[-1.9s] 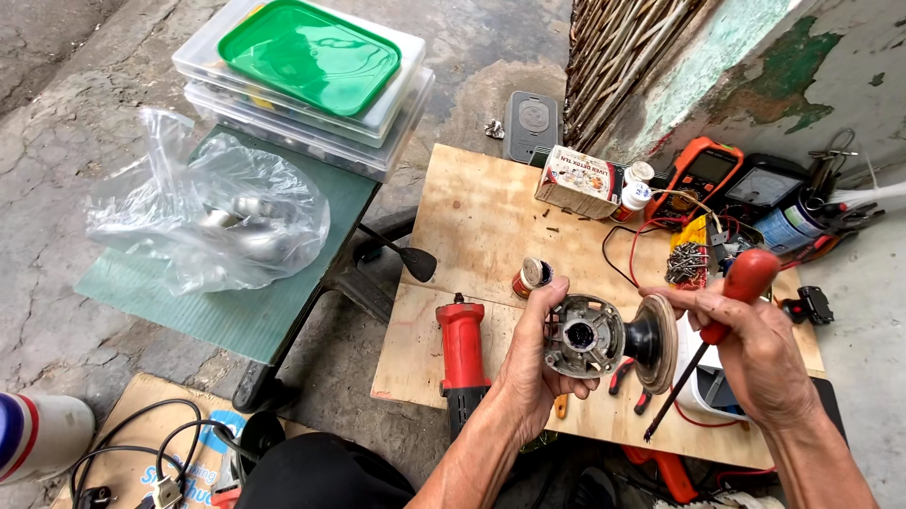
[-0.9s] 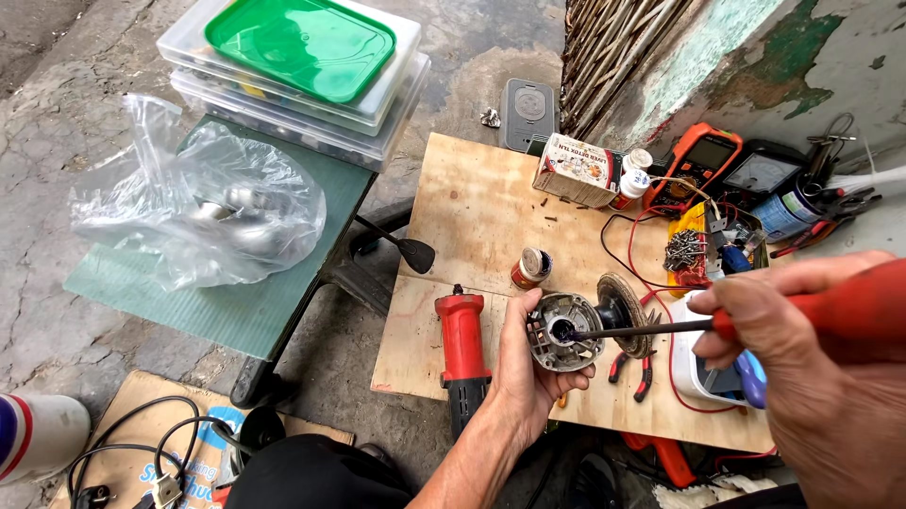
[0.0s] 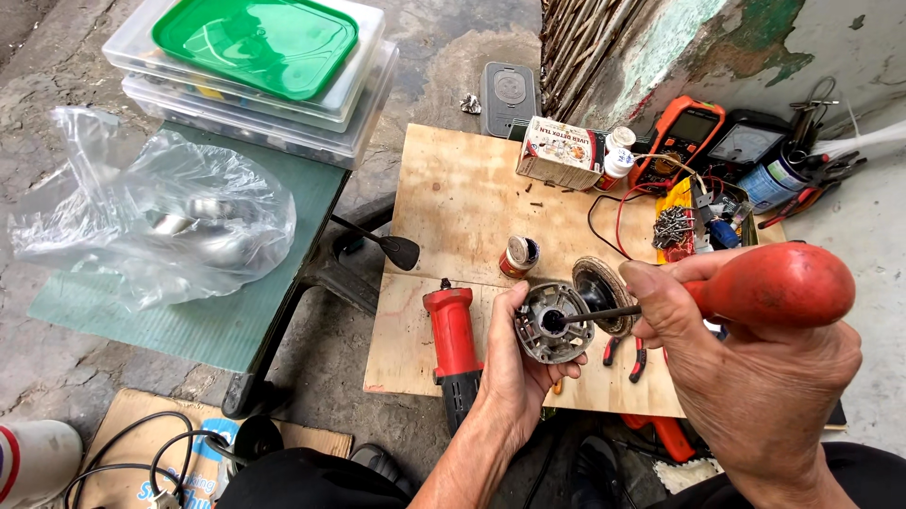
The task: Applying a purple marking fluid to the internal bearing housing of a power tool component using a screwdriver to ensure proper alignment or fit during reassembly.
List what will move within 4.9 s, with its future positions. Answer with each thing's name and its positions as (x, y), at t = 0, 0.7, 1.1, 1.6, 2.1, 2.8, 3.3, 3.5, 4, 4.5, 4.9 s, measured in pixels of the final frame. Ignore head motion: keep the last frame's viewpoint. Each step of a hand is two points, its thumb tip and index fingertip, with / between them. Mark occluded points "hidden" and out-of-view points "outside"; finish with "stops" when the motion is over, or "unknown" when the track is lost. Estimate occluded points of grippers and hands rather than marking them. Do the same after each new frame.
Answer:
metal grinder gear head with disc: (566, 317) (560, 317) (562, 318) (557, 325) (564, 337) (563, 337) (516, 261) (489, 199) (475, 203) (484, 215) (491, 211)
red-handled screwdriver: (687, 300) (670, 307) (695, 302) (729, 360) (678, 381) (673, 394) (770, 259) (757, 228) (724, 232) (725, 227) (717, 231)
left hand: (524, 288)/(567, 301) (516, 289)/(562, 309) (509, 285)/(558, 314) (503, 278)/(557, 303) (513, 284)/(565, 310) (521, 282)/(557, 319) (461, 231)/(506, 250) (448, 181)/(473, 193) (451, 193)/(457, 197) (506, 173)/(452, 186) (495, 162)/(452, 175)
right hand: (641, 263)/(664, 283) (619, 279)/(632, 306) (681, 254)/(697, 273) (773, 384)/(788, 342) (679, 396)/(702, 378) (673, 407)/(687, 404) (803, 289)/(837, 262) (768, 236)/(802, 219) (740, 233)/(755, 223) (739, 228)/(758, 221) (727, 227)/(739, 224)

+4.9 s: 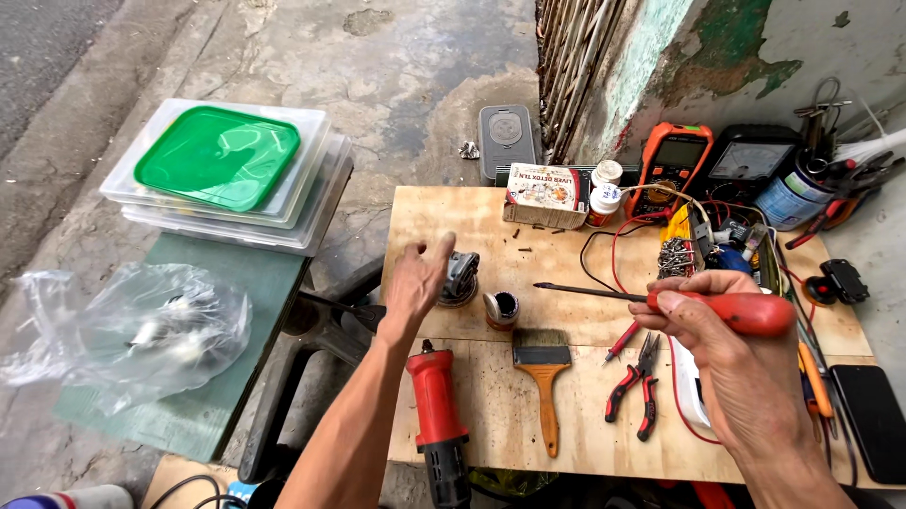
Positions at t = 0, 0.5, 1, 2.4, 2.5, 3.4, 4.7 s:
red-handled screwdriver: (658, 300) (655, 290) (651, 287) (546, 295) (554, 293) (680, 369) (627, 401)
red and black grinder body: (437, 417) (437, 417) (437, 417) (441, 417) (441, 417) (458, 459) (448, 470)
left hand: (448, 236)/(425, 243) (427, 279)/(450, 239) (462, 258)/(422, 275) (466, 390)/(418, 393) (459, 392)/(420, 393) (487, 458)/(451, 425) (476, 474)/(442, 425)
right hand: (666, 296)/(683, 290) (662, 279)/(682, 276) (659, 276)/(675, 274) (527, 284)/(542, 294) (536, 280)/(546, 293) (729, 367)/(709, 345) (662, 410)/(659, 383)

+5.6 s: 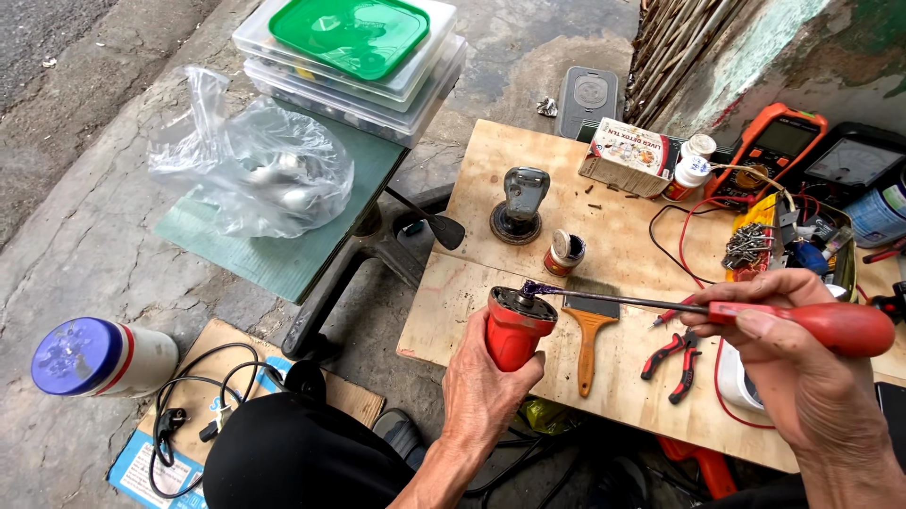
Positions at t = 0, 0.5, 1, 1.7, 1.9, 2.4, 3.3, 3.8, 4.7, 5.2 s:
red-handled screwdriver: (712, 311) (742, 309) (719, 328) (723, 319) (728, 304) (689, 297) (696, 282) (682, 291) (702, 273) (660, 280)
red and black grinder body: (508, 353) (511, 350) (515, 351) (511, 356) (521, 377) (524, 377) (521, 375) (521, 370) (523, 374) (525, 377)
left hand: (540, 359)/(505, 316) (535, 360)/(499, 300) (538, 366)/(501, 307) (546, 353)/(525, 327) (552, 336)/(535, 325) (535, 319)/(538, 328) (521, 320)/(527, 329) (508, 306)/(549, 324) (503, 309)/(552, 322) (503, 312)/(560, 319)
right hand: (747, 319)/(752, 298) (784, 322)/(785, 293) (758, 346)/(762, 313) (760, 336)/(767, 306) (772, 322)/(771, 295) (728, 311)/(727, 290) (741, 292)/(733, 275) (712, 291)/(705, 277) (728, 255)/(724, 263) (679, 262)/(673, 268)

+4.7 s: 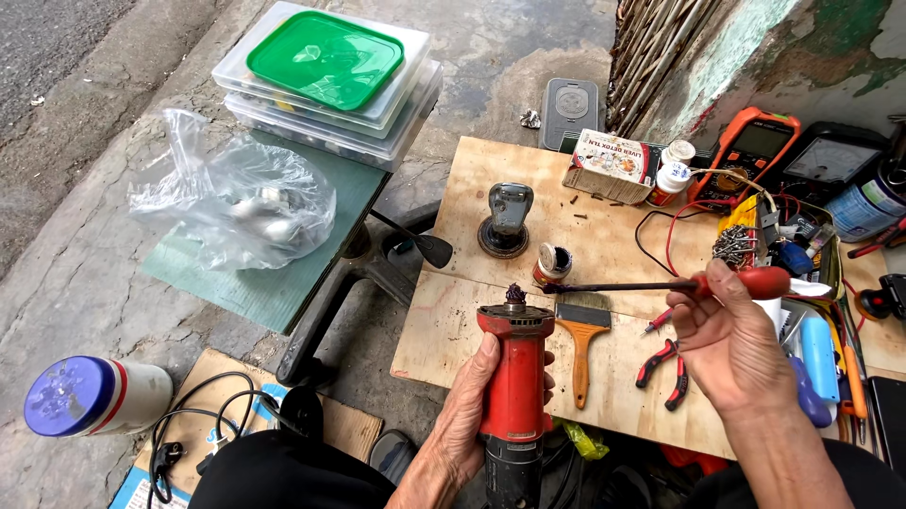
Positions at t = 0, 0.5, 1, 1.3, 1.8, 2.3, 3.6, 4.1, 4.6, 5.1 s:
red-handled screwdriver: (688, 286) (649, 293) (659, 291) (653, 292) (659, 301) (686, 311) (708, 311) (709, 312) (702, 313) (694, 312)
red and black grinder body: (515, 399) (517, 402) (516, 401) (514, 397) (510, 394) (508, 393) (507, 399) (503, 384) stops
left hand: (491, 335)/(543, 343) (491, 338)/(550, 340) (485, 336)/(548, 346) (478, 329)/(549, 363) (472, 327)/(548, 365) (471, 325)/(538, 352) (539, 368)/(524, 344) (548, 383)/(511, 354) stops
right hand: (712, 267)/(709, 274) (666, 275)/(661, 280) (678, 282)/(669, 283) (668, 297)/(668, 284) (674, 326)/(681, 298) (727, 327)/(701, 310) (744, 315)/(721, 306) (750, 299)/(717, 296) (736, 298)/(708, 295) (733, 299)/(706, 299)

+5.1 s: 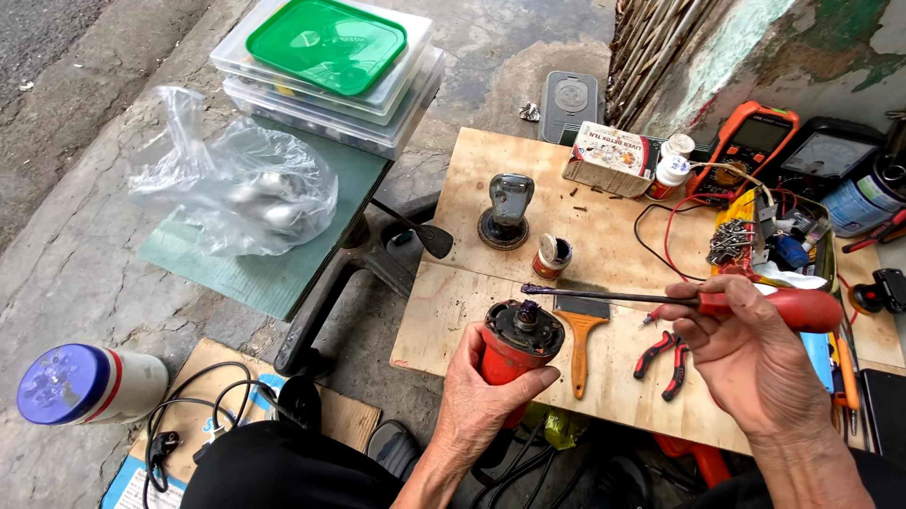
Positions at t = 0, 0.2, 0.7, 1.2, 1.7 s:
red-handled screwdriver: (697, 303) (695, 309) (685, 324) (688, 335) (701, 330)
left hand: (553, 373)/(516, 339) (549, 371)/(509, 340) (538, 357)/(500, 332) (540, 358)/(511, 337) (531, 350)/(522, 341)
right hand: (736, 289)/(709, 290) (718, 308)/(701, 308) (704, 330)/(694, 320) (710, 355)/(699, 339) (722, 353)/(711, 337)

